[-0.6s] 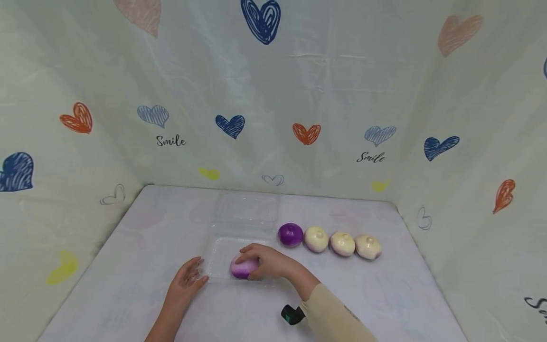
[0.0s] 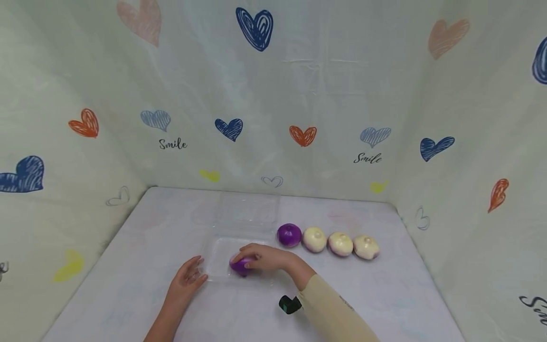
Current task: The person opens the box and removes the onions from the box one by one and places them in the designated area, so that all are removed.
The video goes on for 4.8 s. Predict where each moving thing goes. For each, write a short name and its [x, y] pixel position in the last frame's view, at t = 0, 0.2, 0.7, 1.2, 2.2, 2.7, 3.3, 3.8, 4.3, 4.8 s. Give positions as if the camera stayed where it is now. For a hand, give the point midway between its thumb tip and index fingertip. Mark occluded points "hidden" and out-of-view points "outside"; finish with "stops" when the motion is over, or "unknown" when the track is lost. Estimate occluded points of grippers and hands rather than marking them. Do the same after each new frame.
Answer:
purple onion: [244, 265] [244, 263] [243, 259] [250, 249] [303, 246] [327, 243] [357, 253] [380, 258] [396, 258] [398, 254]
right hand: [235, 267] [234, 264] [235, 266] [245, 255] [302, 249] [328, 247] [359, 257] [384, 262] [402, 261] [405, 258]

